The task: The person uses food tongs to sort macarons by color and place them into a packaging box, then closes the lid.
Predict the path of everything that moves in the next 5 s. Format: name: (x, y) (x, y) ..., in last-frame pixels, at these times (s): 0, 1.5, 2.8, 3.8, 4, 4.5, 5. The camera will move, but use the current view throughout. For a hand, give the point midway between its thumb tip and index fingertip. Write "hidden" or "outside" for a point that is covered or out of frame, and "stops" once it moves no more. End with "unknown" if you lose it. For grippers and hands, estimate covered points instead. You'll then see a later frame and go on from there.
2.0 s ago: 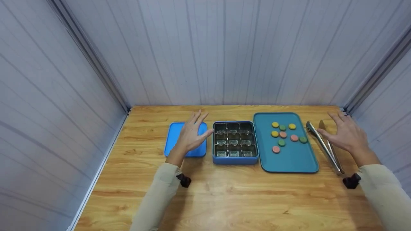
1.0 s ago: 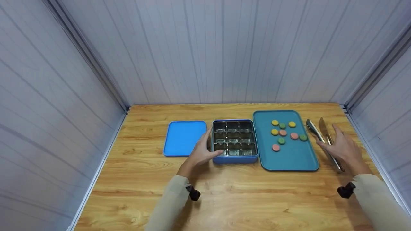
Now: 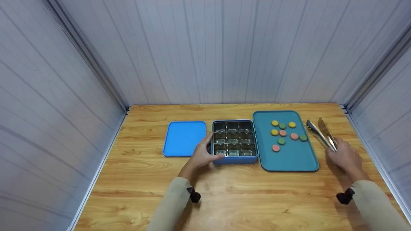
metal food tongs: (328, 141) (325, 124) (293, 124) (291, 125) (292, 125) (292, 122) (289, 120)
right hand: (330, 142) (327, 126) (295, 125) (293, 125) (294, 125) (294, 123) (290, 121)

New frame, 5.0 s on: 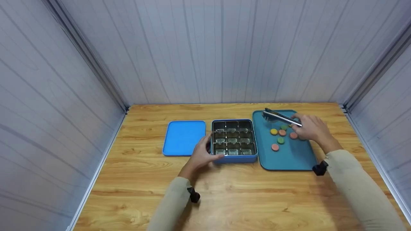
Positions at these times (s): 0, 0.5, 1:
metal food tongs: (288, 119) (277, 117) (263, 116)
right hand: (289, 120) (279, 118) (267, 116)

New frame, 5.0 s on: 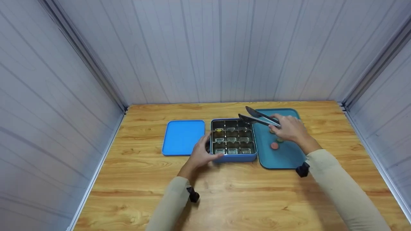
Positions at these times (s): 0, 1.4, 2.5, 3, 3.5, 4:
metal food tongs: (265, 120) (288, 128) (291, 130) (292, 127) (287, 122) (278, 120)
right hand: (267, 120) (290, 129) (293, 132) (294, 129) (290, 124) (281, 122)

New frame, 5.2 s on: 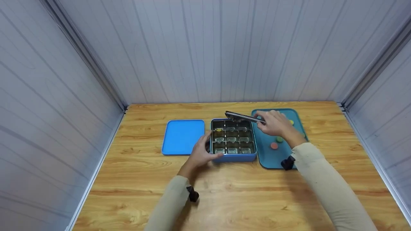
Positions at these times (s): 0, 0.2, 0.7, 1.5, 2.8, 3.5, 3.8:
metal food tongs: (250, 118) (248, 120) (248, 124) (248, 124) (270, 119) (291, 115) (297, 116)
right hand: (253, 119) (251, 120) (250, 124) (250, 124) (272, 120) (293, 117) (298, 118)

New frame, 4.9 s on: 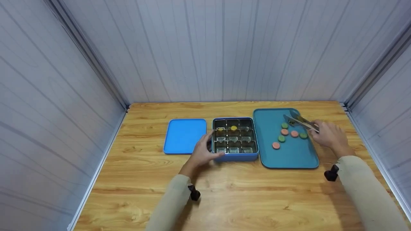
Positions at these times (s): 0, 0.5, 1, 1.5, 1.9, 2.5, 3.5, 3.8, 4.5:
metal food tongs: (306, 123) (307, 124) (310, 123) (308, 121) (301, 118) (289, 117) (266, 119) (263, 122) (263, 124)
right hand: (309, 126) (309, 127) (311, 124) (308, 123) (302, 121) (290, 119) (268, 120) (266, 122) (266, 125)

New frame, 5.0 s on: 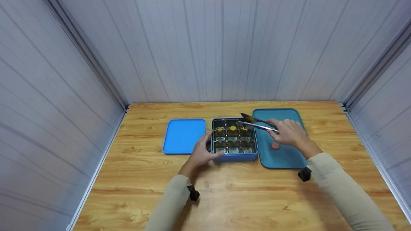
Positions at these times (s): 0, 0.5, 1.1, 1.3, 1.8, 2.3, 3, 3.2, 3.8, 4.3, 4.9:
metal food tongs: hidden (268, 126) (283, 129) (288, 129) (295, 133) (295, 141) (295, 144) (295, 145) (297, 142) (293, 137) (286, 133)

